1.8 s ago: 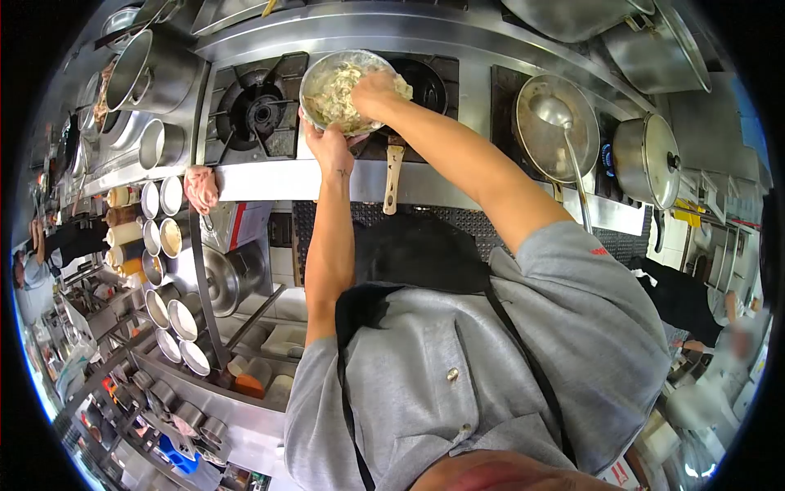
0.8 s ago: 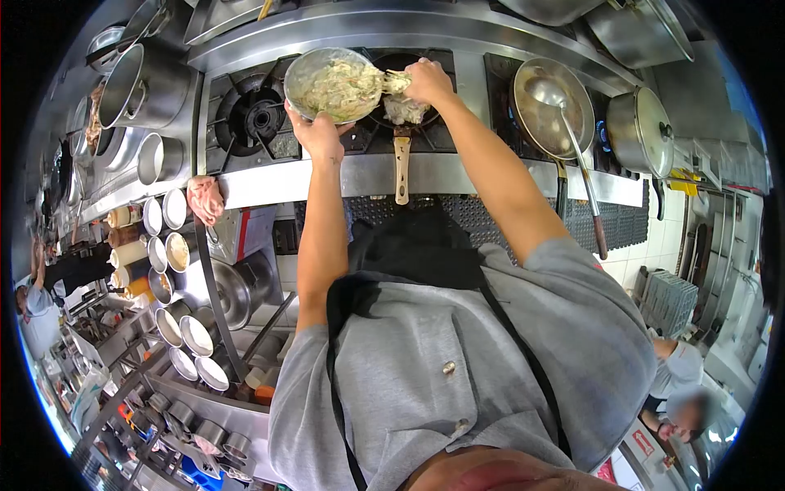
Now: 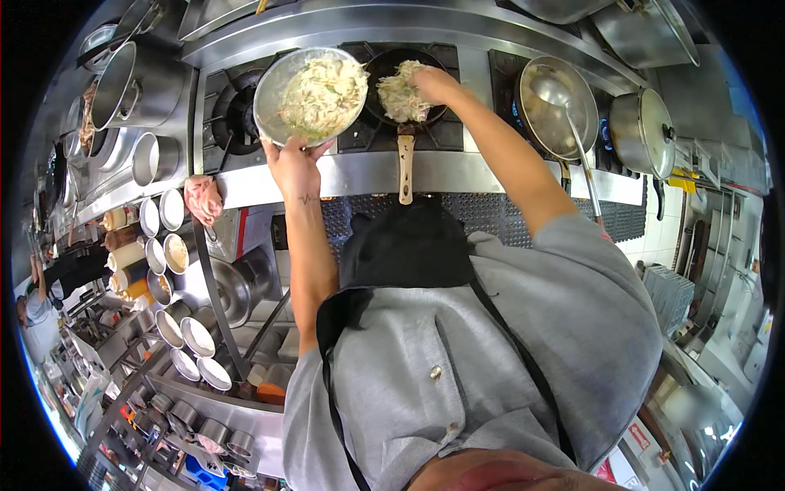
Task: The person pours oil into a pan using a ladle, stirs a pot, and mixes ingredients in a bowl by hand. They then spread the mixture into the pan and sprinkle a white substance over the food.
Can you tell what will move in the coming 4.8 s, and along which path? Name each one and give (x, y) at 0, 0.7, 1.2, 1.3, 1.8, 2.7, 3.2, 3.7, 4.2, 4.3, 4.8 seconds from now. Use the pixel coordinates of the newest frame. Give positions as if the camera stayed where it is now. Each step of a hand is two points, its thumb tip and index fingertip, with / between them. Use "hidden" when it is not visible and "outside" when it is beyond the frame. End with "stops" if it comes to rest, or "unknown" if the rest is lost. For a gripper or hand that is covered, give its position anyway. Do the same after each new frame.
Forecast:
metal mixing bowl of battered vegetables: (310, 97) (308, 108) (303, 115) (301, 118) (301, 124) (340, 92) (326, 88) (316, 93) (308, 99) (307, 101) (299, 122)
left hand: (303, 133)/(273, 110) (301, 148)/(274, 127) (295, 159)/(274, 138) (294, 162)/(273, 142) (294, 168)/(273, 147) (334, 125)/(305, 106) (324, 115)/(291, 101) (313, 125)/(281, 107) (303, 134)/(273, 116) (302, 137)/(275, 118) (294, 162)/(269, 143)
right hand: (426, 83)/(412, 77) (407, 77)/(393, 71) (424, 89)/(421, 88) (426, 89)/(423, 89) (404, 74)/(399, 71) (368, 103)/(367, 98) (407, 80)/(393, 72) (416, 88)/(400, 87) (411, 77)/(405, 75) (417, 72)/(410, 70) (417, 70)/(415, 68)

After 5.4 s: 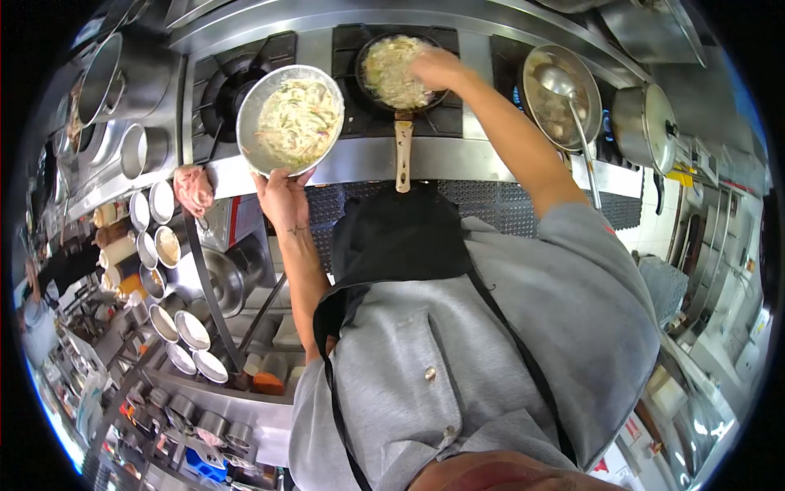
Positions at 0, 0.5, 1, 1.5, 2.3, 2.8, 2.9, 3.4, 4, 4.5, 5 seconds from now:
metal mixing bowl of battered vegetables: (290, 122) (307, 166) stops
stove gas valve handle: hidden hidden (378, 180) (378, 180) (366, 184) (369, 191) (369, 192) (371, 197) (377, 178) stops
left hand: (285, 166)/(258, 145) (298, 200)/(277, 184) (366, 176)/(375, 171) (367, 173)/(371, 166) (380, 177)/(392, 178) (419, 162)/(416, 166) (420, 162)/(417, 165) (376, 194)/(380, 192) (366, 176)/(376, 174) stops

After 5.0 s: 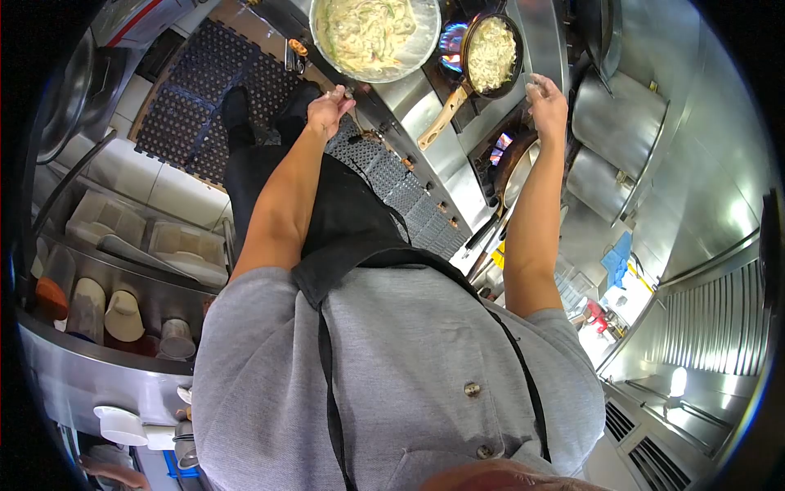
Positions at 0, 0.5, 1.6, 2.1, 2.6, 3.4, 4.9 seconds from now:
metal mixing bowl of battered vegetables: (374, 27) (374, 27) (374, 27) (237, 28) (50, 371) hidden (498, 48)
stove gas valve handle: (348, 93) (348, 91) hidden hidden (315, 64) (315, 64) hidden
left hand: (341, 83)/(346, 87) (342, 83)/(344, 87) (318, 29)/(320, 36) (182, 91)/(173, 99) (60, 343)/(57, 330) (54, 316)/(55, 307) (473, 58)/(470, 56)
right hand: (528, 83)/(531, 75) (529, 83)/(532, 74) (506, 56)/(514, 47) (526, 76)/(522, 66) (545, 61)/(541, 58) (561, 73)/(559, 62) (516, 56)/(506, 40)

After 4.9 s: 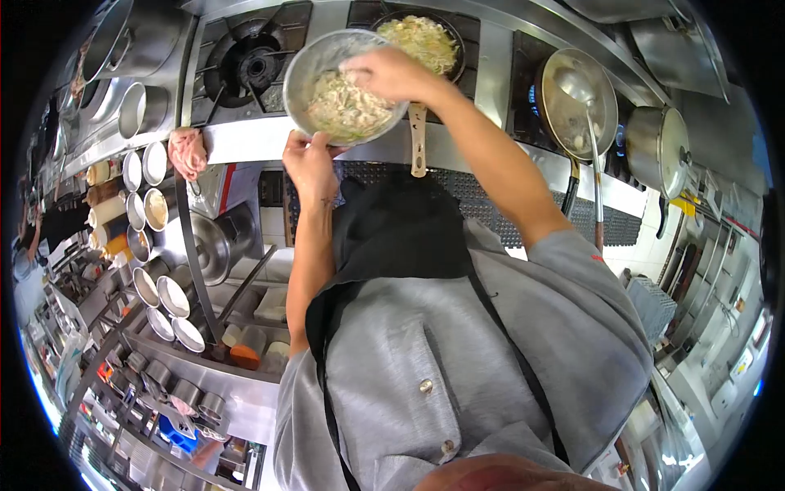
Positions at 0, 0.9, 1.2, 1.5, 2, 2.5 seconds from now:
metal mixing bowl of battered vegetables: (346, 87) (304, 114) (301, 118) (310, 109) (338, 71) (321, 73)
left hand: (326, 126)/(320, 131) (293, 156)/(290, 158) (291, 161)/(286, 162) (298, 151)/(295, 152) (324, 110)/(319, 113) (308, 110)/(302, 115)
right hand: (356, 77)/(350, 70) (424, 58)/(419, 59) (412, 46)/(405, 46) (376, 45)/(376, 44) (362, 64)/(349, 49) (429, 24)/(417, 13)

